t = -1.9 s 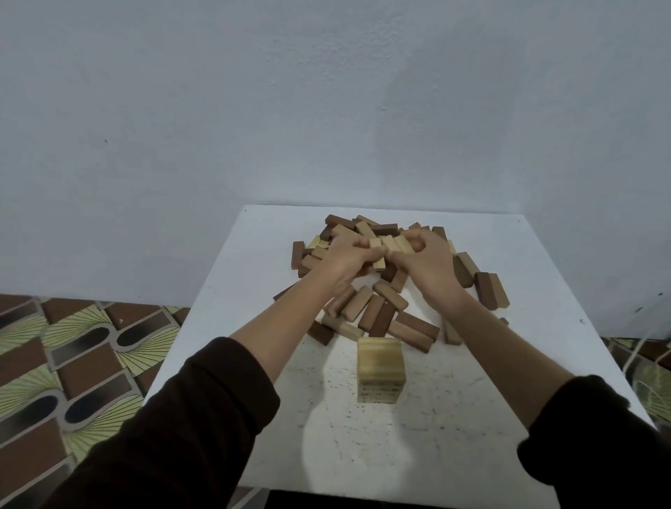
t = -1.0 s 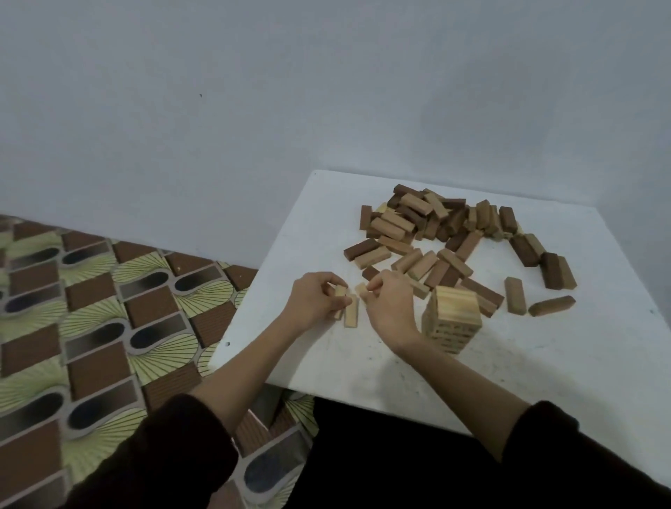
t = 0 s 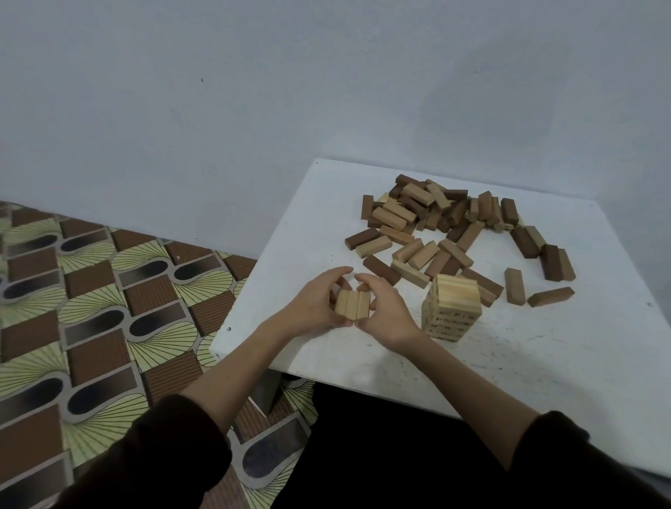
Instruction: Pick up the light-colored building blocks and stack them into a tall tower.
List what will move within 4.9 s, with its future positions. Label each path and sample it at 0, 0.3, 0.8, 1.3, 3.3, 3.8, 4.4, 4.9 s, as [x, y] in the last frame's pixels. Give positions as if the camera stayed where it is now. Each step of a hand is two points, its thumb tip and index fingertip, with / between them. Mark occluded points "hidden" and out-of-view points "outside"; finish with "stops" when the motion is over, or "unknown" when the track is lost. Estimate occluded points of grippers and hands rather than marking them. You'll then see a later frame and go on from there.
set of three light wooden blocks: [353, 304] [353, 295] [441, 264] [459, 285] [465, 291] stops
left hand: [350, 323]/[352, 272] [356, 312]/[352, 258] [440, 286]/[439, 210] [463, 308]/[462, 232] [444, 249]/[459, 253] unknown
right hand: [350, 317]/[354, 275] [350, 307]/[350, 262] [439, 286]/[441, 223] [456, 307]/[465, 245] [497, 268]/[465, 255] unknown

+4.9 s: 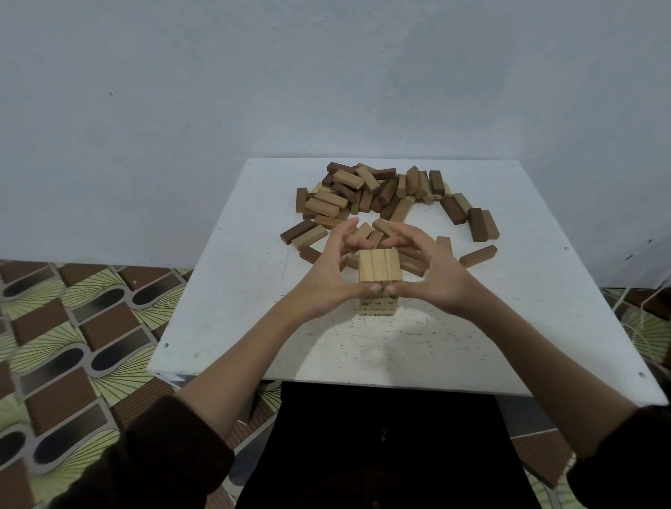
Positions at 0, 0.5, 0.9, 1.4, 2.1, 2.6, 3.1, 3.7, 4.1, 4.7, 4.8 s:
left hand: [387, 289]/[359, 222] [384, 288]/[359, 223] [387, 292]/[358, 223] [387, 294]/[359, 227] [391, 289]/[359, 225] [349, 231]/[390, 254] [361, 230]/[401, 253] [348, 242]/[368, 256] [323, 221]/[329, 216] [313, 187]/[322, 191] [310, 190]/[318, 195]
right hand: [382, 289]/[387, 226] [381, 289]/[383, 228] [381, 294]/[382, 230] [381, 294]/[383, 231] [380, 290]/[383, 229] [417, 231]/[373, 251] [411, 234]/[366, 252] [428, 226]/[395, 251] [389, 212]/[380, 208] [339, 183]/[329, 191] [336, 187]/[332, 194]

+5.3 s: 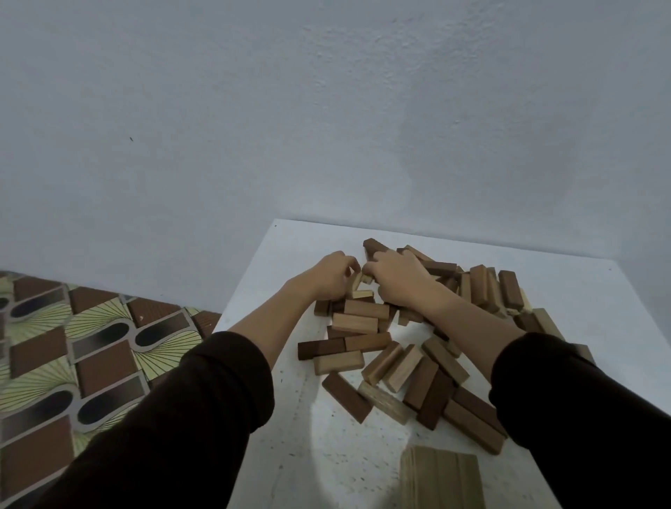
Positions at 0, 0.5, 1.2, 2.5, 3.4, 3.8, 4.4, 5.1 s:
set of three light wooden blocks: [358, 281] [362, 283] [370, 264] [309, 442] [308, 441] [304, 440] [303, 437] [298, 437]
left hand: [349, 286]/[357, 268] [366, 302]/[362, 267] [367, 280]/[361, 269] [302, 440]/[300, 403] [301, 468]/[311, 393] [298, 466]/[284, 386] stops
right hand: [381, 280]/[365, 271] [384, 274]/[374, 267] [383, 251]/[387, 264] [320, 434]/[333, 422] [336, 469]/[331, 410] [327, 459]/[328, 400] [314, 459]/[318, 401] [312, 458]/[307, 399]

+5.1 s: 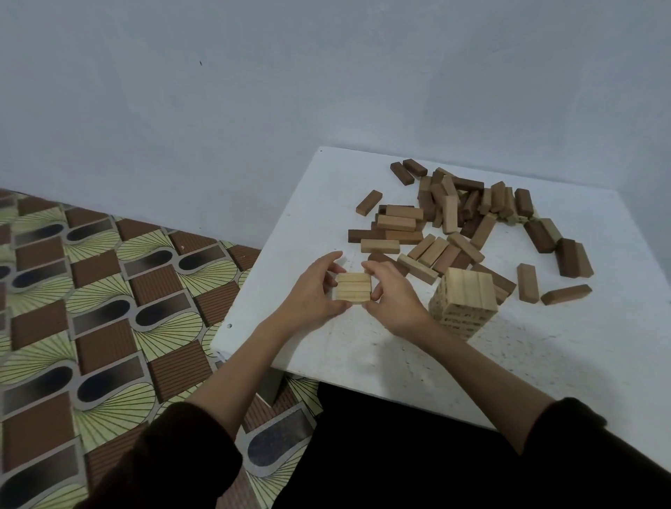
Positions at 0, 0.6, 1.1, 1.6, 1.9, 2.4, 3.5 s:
set of three light wooden blocks: [352, 287] [406, 228] [475, 281] stops
left hand: [353, 302]/[341, 252] [398, 251]/[386, 185] [471, 302]/[466, 230] [471, 311]/[468, 236] [471, 309]/[467, 234] [486, 330]/[451, 242] [473, 328]/[454, 247]
right hand: [363, 300]/[360, 261] [416, 248]/[416, 194] [483, 304]/[489, 244] [475, 312]/[480, 243] [476, 309]/[478, 243] [465, 316]/[492, 245] [470, 296]/[489, 259]

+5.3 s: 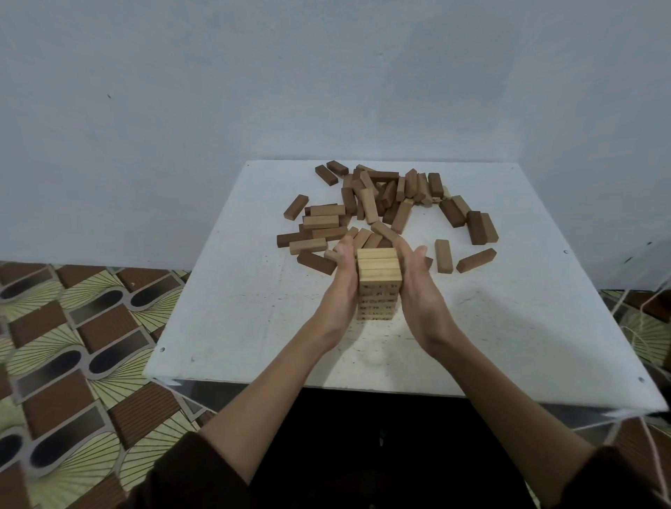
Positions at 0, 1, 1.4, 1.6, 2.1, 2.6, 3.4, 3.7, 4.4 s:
set of three light wooden blocks: hidden hidden hidden hidden hidden hidden [433, 209] [435, 195] [430, 202]
left hand: [352, 241]/[376, 227] [339, 255]/[375, 241] [341, 259]/[377, 247] [342, 256]/[368, 244] [359, 223]/[366, 222] [404, 195]/[403, 198] [402, 202]/[400, 201] [396, 202]/[396, 200] [396, 201]/[396, 199]
right hand: [408, 244]/[368, 238] [416, 253]/[369, 253] [410, 261]/[376, 254] [423, 253]/[373, 255] [429, 215]/[420, 207] [422, 203]/[429, 182] [431, 214]/[434, 194] [447, 194]/[446, 183] [430, 208]/[427, 196]

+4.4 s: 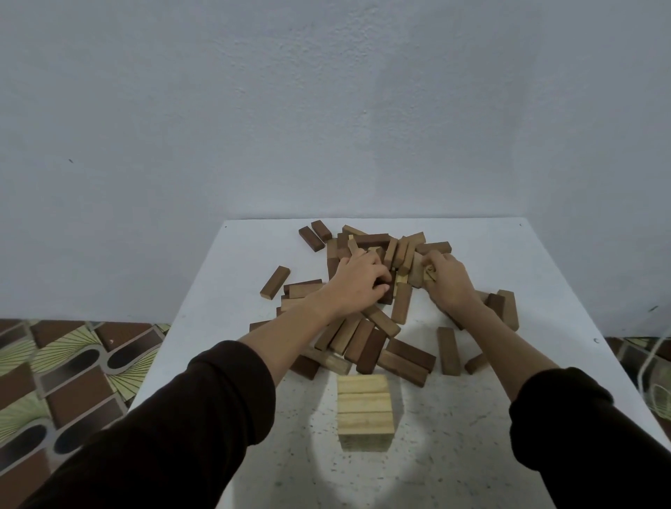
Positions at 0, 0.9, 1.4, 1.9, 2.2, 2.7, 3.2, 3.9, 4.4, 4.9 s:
set of three light wooden blocks: [429, 273] [372, 254] [284, 300] [260, 402] [262, 400] [266, 407] [265, 412] [239, 373] [357, 389] [364, 406]
left hand: [389, 279]/[389, 274] [367, 239]/[374, 249] [275, 287]/[278, 283] [260, 393]/[271, 388] [257, 391]/[264, 372] [271, 422]/[270, 389] [268, 434]/[266, 375] [246, 399]/[222, 326] [364, 426]/[353, 329] [365, 437]/[355, 343]
right hand: [429, 280]/[425, 266] [374, 261]/[368, 255] [309, 292]/[296, 284] [275, 383]/[264, 364] [269, 383]/[257, 373] [276, 420]/[276, 382] [269, 427]/[269, 378] [256, 384]/[232, 322] [361, 417]/[352, 336] [379, 432]/[374, 352]

